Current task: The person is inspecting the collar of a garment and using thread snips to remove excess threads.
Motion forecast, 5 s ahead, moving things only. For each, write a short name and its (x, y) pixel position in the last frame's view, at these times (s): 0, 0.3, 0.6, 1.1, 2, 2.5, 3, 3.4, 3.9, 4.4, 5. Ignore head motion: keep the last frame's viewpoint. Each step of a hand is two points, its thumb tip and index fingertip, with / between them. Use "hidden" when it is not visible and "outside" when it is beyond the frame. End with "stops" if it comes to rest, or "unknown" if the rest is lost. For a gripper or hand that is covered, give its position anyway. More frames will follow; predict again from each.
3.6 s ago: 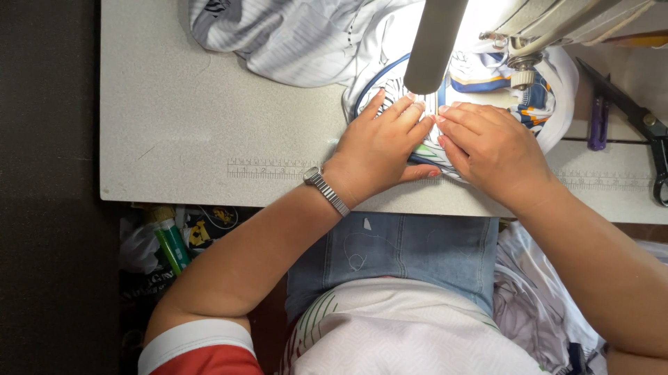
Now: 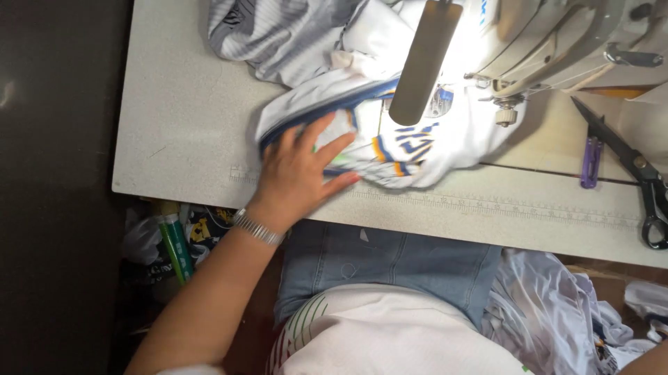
white jersey with blue trim: (371, 94) (364, 112) (369, 110) (370, 107) (367, 109) (369, 109) (365, 108) (359, 112) (360, 107) (333, 39) (347, 48)
purple thread snips: (592, 156) (592, 156) (589, 159) (383, 202) (366, 192) (383, 175) (369, 174) (352, 174) hidden hidden (485, 102)
left hand: (355, 177)/(353, 137) (362, 218)/(347, 187) (370, 189)/(360, 173) (360, 202)/(364, 173) (340, 177)/(367, 159) (327, 167)/(342, 161) (320, 161)/(327, 158) (318, 167)/(321, 161) (333, 168)/(344, 153) (401, 93)/(392, 39) (394, 118)/(418, 102)

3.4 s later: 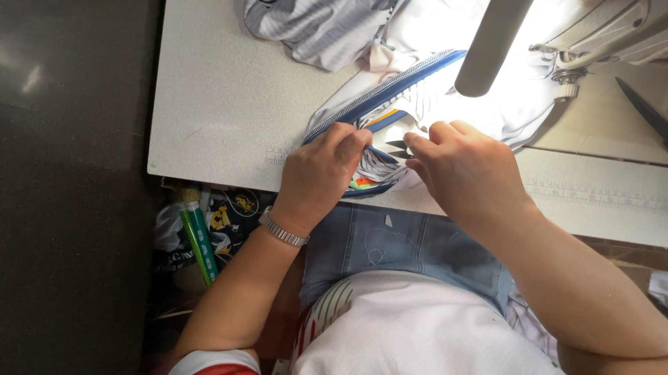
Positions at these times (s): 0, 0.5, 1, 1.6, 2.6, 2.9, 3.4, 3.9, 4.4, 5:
white jersey with blue trim: (407, 89) (411, 83) (372, 17) (388, 25) (384, 22) outside (267, 0) (329, 54) (244, 34) (296, 90)
purple thread snips: (407, 150) hidden hidden (532, 81) (498, 111) (516, 86) (610, 120) stops
left hand: (361, 147)/(366, 140) (378, 147)/(394, 130) (440, 74)/(433, 17) (433, 98)/(459, 82) (456, 106)/(463, 102) outside (230, 9)/outside outside outside (471, 72)/(462, 44)
right hand: (423, 164)/(414, 142) (430, 141)/(449, 94) (507, 76)/(538, 70) (533, 96)/(539, 76) (507, 102)/(484, 97) (531, 108)/(535, 88) (489, 167)/(489, 164) (395, 123)/(401, 103) (377, 34)/(373, 33) (442, 221)/(431, 238)

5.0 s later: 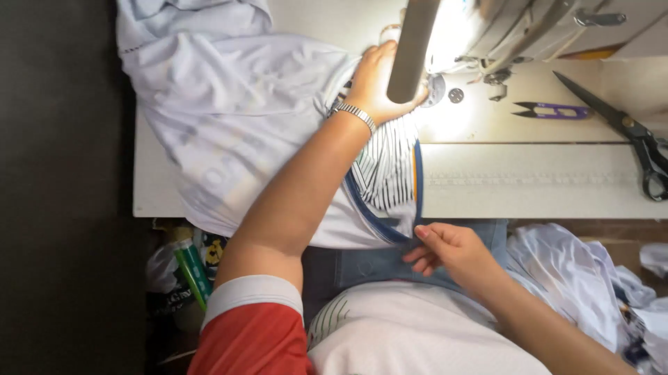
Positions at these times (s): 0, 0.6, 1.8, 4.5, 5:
white jersey with blue trim: (266, 125) (253, 125) (269, 125) (279, 111) (295, 124)
left hand: (422, 89)/(410, 67) (363, 154)/(350, 109) (414, 155)/(397, 106) (436, 124)/(427, 80) (344, 101)/(320, 99)
right hand: (418, 228)/(412, 247) (411, 101)/(420, 81) (412, 179)/(420, 171) unknown

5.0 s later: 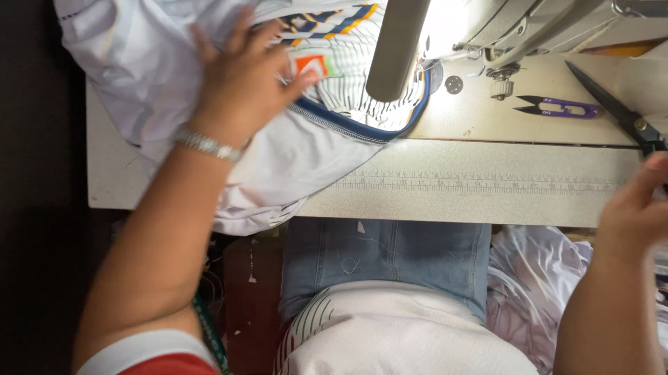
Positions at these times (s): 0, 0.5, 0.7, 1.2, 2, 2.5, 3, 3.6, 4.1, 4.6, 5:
white jersey with blue trim: (261, 104) (249, 107) (233, 96) (240, 113) (254, 113) (251, 108) (241, 97) (258, 110) (261, 104) (248, 101) (244, 93)
left hand: (319, 79)/(291, 74) (262, 142)/(245, 125) (318, 149)/(315, 121) (365, 196)/(356, 199) (433, 198)/(421, 139) (434, 172)/(420, 117) (428, 147)/(415, 99) (430, 198)/(407, 211) (423, 219)/(422, 150) (425, 188)/(420, 130) (423, 165)/(416, 108)

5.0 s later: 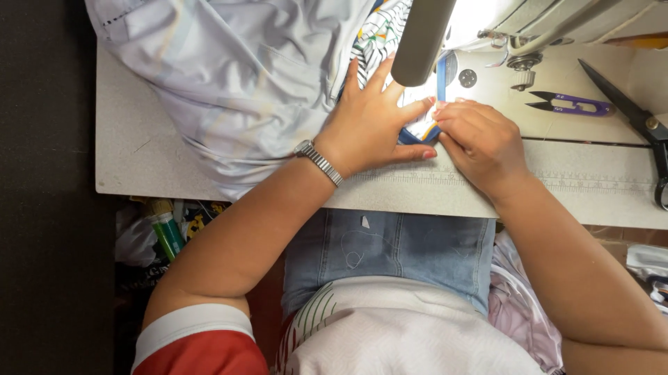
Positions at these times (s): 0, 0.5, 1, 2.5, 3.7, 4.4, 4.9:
white jersey with blue trim: (256, 78) (281, 93) (296, 102) (297, 108) (294, 97) (270, 62) (298, 108)
left hand: (434, 157)/(429, 99) (373, 168)/(370, 204) (445, 224)/(445, 147) (428, 218)/(409, 249) (435, 198)/(429, 134) (366, 137)/(353, 119) (473, 244)/(486, 175)
right hand: (441, 121)/(440, 128) (442, 111)/(433, 110) (445, 191)/(448, 191) (438, 131)/(426, 129) (445, 156)/(444, 157) (437, 101)/(436, 102) (453, 173)/(448, 153)

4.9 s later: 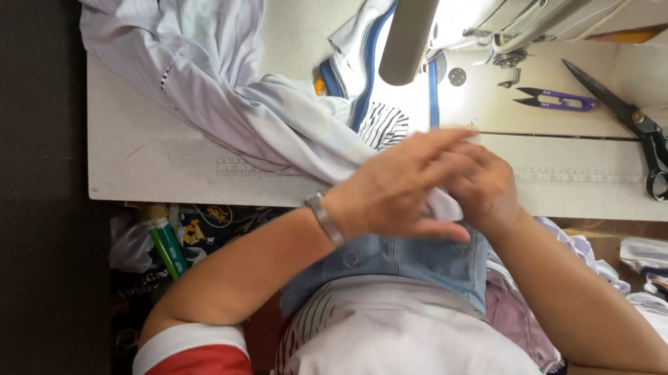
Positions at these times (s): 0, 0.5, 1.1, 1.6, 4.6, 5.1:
white jersey with blue trim: (287, 109) (287, 101) (276, 71) (281, 75) (267, 66) (269, 57)
left hand: (462, 239)/(472, 171) (428, 214)/(418, 145) (426, 153)/(416, 91) (427, 167)/(415, 102) (432, 133)/(420, 82) (429, 130)/(417, 80)
right hand: (443, 170)/(437, 151) (431, 165)/(427, 161) (432, 102)/(425, 107) (459, 120)/(423, 109) unknown

